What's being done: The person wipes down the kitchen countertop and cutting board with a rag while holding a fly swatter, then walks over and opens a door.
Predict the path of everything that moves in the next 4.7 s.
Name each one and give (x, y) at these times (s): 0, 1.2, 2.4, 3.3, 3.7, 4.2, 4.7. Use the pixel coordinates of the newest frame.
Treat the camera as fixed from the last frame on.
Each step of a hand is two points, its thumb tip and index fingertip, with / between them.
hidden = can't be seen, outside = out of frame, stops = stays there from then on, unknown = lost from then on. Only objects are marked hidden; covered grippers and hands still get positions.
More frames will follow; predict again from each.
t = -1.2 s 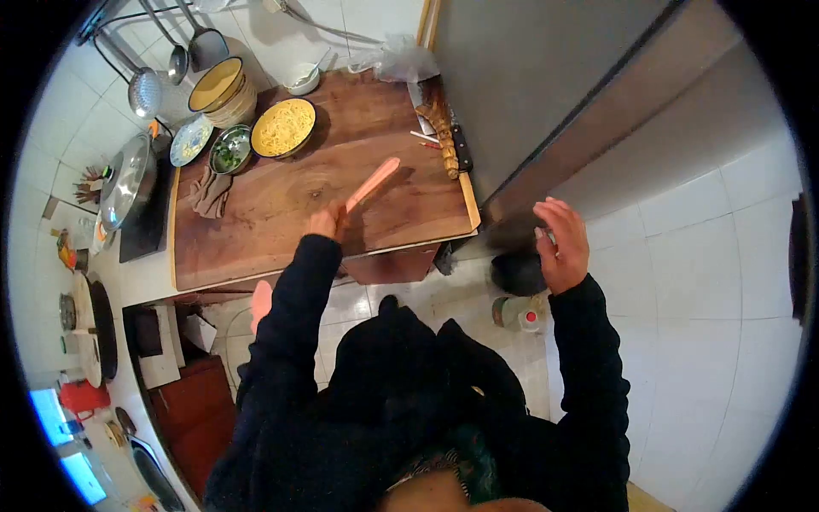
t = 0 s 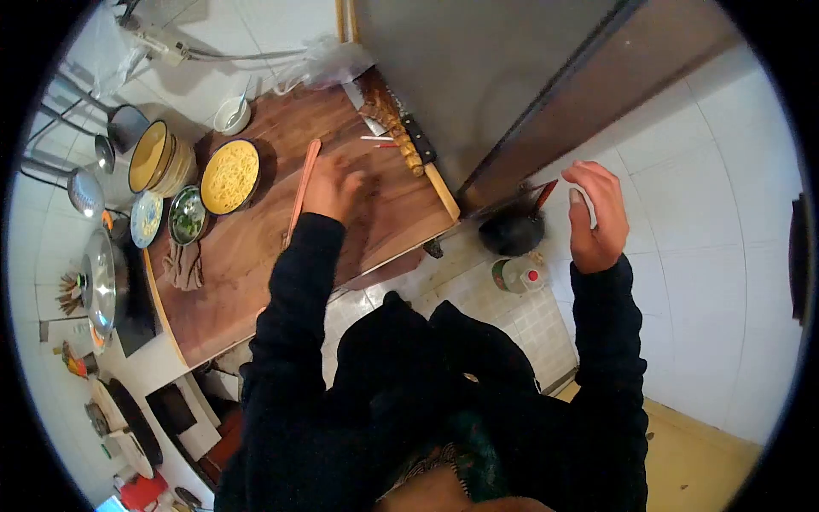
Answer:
pink plastic fly swatter: (297, 211) (297, 211) (291, 215) (327, 316) (349, 395) (320, 431) (245, 439)
left hand: (359, 179)/(344, 156) (543, 178)/(520, 150) (300, 220)/(296, 215) (341, 298)/(341, 289) (393, 373)/(399, 362) (365, 408)/(369, 397) (283, 412)/(283, 402)
right hand: (580, 196)/(573, 172) (558, 243)/(572, 207) (426, 295)/(415, 272) (404, 311)/(393, 287) (422, 369)/(417, 348) (396, 406)/(390, 392) (297, 407)/(294, 398)

